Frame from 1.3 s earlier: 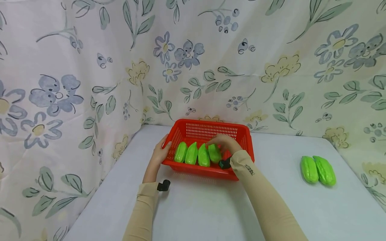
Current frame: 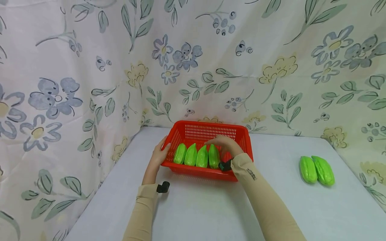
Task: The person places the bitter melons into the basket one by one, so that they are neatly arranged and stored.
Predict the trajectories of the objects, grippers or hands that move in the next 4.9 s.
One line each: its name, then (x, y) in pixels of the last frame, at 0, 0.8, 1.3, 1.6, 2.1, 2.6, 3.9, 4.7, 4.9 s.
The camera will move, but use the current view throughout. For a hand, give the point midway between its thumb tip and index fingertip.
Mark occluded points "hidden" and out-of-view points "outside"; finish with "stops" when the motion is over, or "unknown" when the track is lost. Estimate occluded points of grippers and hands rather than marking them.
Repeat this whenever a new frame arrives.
right hand: (208, 143) (210, 129) (216, 126) (223, 125) (239, 127) (255, 128) (299, 142) (309, 152) (309, 152)

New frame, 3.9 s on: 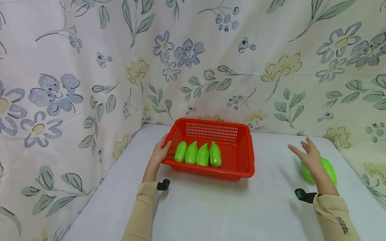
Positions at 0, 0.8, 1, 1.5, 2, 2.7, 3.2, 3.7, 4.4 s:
green bitter melon: (308, 173) (308, 173) (308, 173) (308, 173) (303, 167) (302, 165) (299, 160) (295, 153) hidden
right hand: (301, 141) (311, 152) (312, 152) (312, 154) (309, 157) (309, 156) (307, 152) (303, 144) unknown

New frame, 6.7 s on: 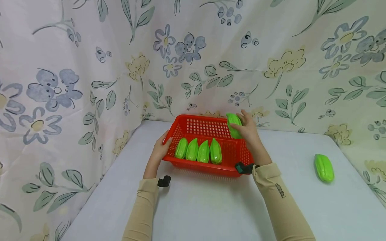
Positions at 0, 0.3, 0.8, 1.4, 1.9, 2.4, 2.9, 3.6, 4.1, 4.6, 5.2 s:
green bitter melon: (235, 126) (232, 127) (230, 130) (228, 134) (227, 138) (226, 141) (225, 144) (227, 150) (226, 153) stops
right hand: (237, 116) (235, 118) (232, 121) (226, 125) (222, 130) (220, 134) (219, 136) (221, 139) (219, 145) (221, 144) (222, 143)

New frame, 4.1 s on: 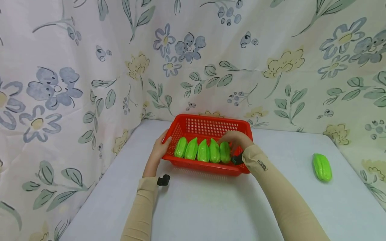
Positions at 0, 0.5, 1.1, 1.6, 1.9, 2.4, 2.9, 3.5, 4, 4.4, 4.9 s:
right hand: (219, 144) (220, 144) (222, 143) (224, 135) (224, 131) (227, 124) (236, 119) (248, 118) (263, 121) (277, 124) (296, 131)

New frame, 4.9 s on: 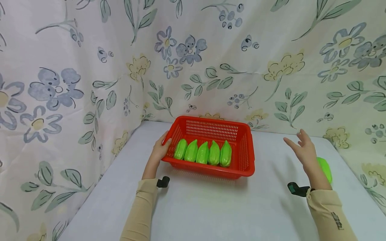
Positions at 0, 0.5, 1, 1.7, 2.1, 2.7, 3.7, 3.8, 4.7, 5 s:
green bitter melon: (325, 171) (325, 171) (325, 171) (326, 170) (326, 171) (322, 168) (308, 157) (307, 156) (284, 138) (276, 133)
right hand: (296, 134) (312, 143) (325, 151) (333, 162) (334, 169) (332, 166) (318, 154) (316, 153) (291, 134) (283, 130)

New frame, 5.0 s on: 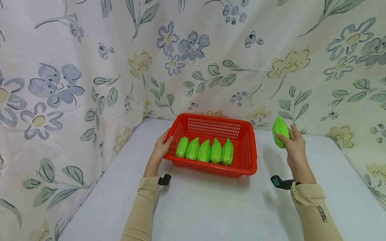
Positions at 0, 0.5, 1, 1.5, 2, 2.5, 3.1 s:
green bitter melon: (280, 132) (268, 127) (256, 125) (246, 127) (240, 130) (238, 139) (240, 148)
right hand: (287, 129) (274, 124) (262, 121) (251, 123) (244, 127) (239, 133) (236, 148)

